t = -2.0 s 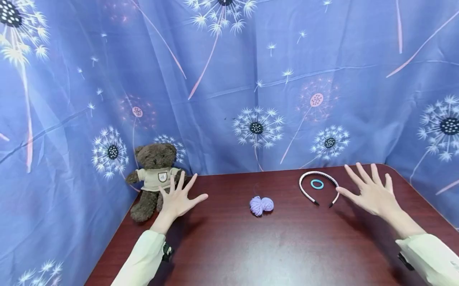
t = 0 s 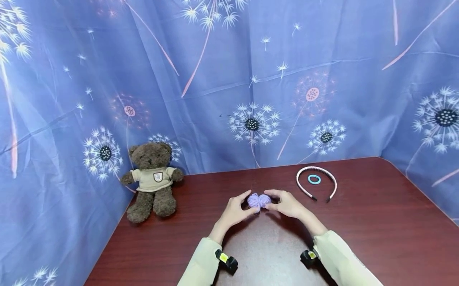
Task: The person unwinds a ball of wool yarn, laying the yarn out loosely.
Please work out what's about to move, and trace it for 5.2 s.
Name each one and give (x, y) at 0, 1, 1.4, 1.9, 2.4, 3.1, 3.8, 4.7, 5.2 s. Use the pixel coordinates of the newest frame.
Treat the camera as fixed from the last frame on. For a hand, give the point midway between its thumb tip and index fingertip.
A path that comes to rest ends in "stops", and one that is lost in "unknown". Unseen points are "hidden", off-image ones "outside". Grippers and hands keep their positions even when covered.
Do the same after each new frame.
purple ball of wool yarn: (259, 202) (259, 176) (258, 166) (253, 161) (257, 161) (258, 165) (247, 164) (240, 167) (227, 161)
left hand: (257, 199) (258, 175) (256, 166) (251, 160) (254, 163) (255, 165) (244, 163) (236, 165) (223, 162)
right hand: (267, 198) (270, 175) (271, 163) (266, 170) (263, 169) (271, 166) (276, 161) (286, 159) (296, 155)

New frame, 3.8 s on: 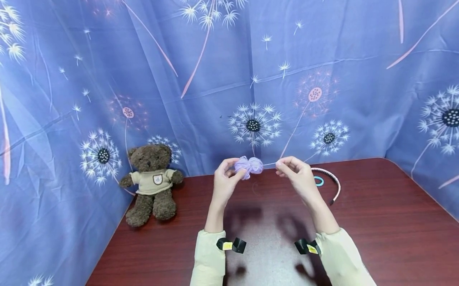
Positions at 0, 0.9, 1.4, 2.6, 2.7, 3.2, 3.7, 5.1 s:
purple ball of wool yarn: (248, 167) (241, 170) (228, 164) (250, 177) (251, 178) (249, 183) (250, 182) (233, 175)
left hand: (246, 166) (237, 168) (224, 164) (245, 173) (247, 173) (246, 177) (250, 172) (242, 166)
right hand: (279, 164) (288, 162) (299, 157) (261, 173) (257, 175) (262, 184) (262, 178) (284, 163)

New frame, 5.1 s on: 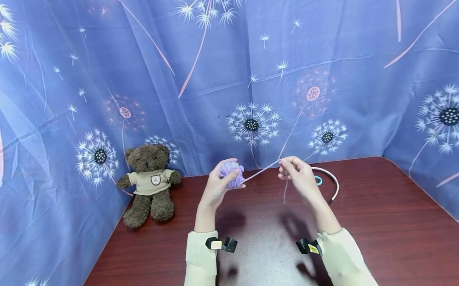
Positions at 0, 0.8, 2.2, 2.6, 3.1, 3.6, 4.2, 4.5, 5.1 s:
purple ball of wool yarn: (232, 175) (224, 177) (217, 176) (229, 177) (226, 177) (220, 176) (214, 175) (218, 176) (226, 177)
left hand: (240, 166) (232, 169) (224, 167) (236, 169) (233, 168) (227, 167) (221, 166) (225, 166) (232, 168)
right hand: (283, 162) (313, 154) (320, 158) (254, 179) (262, 177) (301, 160) (331, 156) (314, 157) (243, 187)

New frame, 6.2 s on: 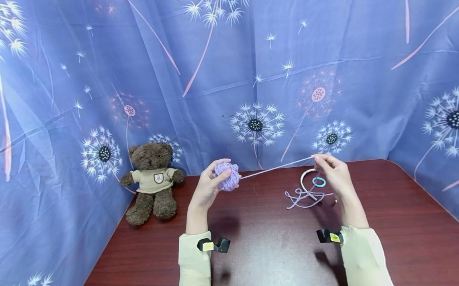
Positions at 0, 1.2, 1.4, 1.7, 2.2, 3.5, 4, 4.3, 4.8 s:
purple ball of wool yarn: (227, 176) (240, 182) (246, 186) (244, 188) (232, 180) (236, 181) (237, 182) (238, 181) (233, 176)
left hand: (232, 167) (248, 178) (254, 182) (254, 181) (239, 174) (244, 178) (246, 180) (244, 178) (238, 174)
right hand: (315, 157) (261, 176) (250, 188) (264, 180) (291, 164) (275, 168) (274, 177) (291, 164) (313, 155)

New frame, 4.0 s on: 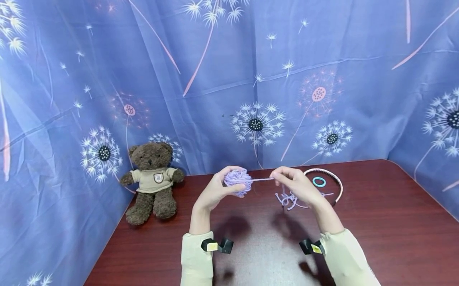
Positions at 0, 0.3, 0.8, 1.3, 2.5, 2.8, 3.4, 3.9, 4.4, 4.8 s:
purple ball of wool yarn: (237, 182) (238, 180) (234, 176) (226, 169) (231, 171) (227, 170) (231, 171) (244, 175) (226, 170) (217, 169)
left hand: (247, 180) (244, 178) (239, 174) (229, 166) (234, 168) (230, 168) (234, 169) (247, 172) (229, 167) (219, 166)
right hand: (274, 177) (291, 163) (314, 155) (299, 161) (298, 160) (319, 155) (314, 159) (256, 180) (288, 165) (311, 158)

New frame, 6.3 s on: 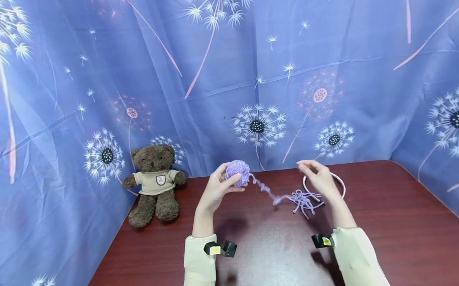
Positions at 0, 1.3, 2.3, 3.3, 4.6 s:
purple ball of wool yarn: (237, 173) (228, 170) (225, 172) (234, 169) (235, 172)
left hand: (241, 170) (230, 167) (231, 170) (239, 168) (241, 173)
right hand: (301, 164) (315, 159) (338, 155) (255, 181) (287, 171)

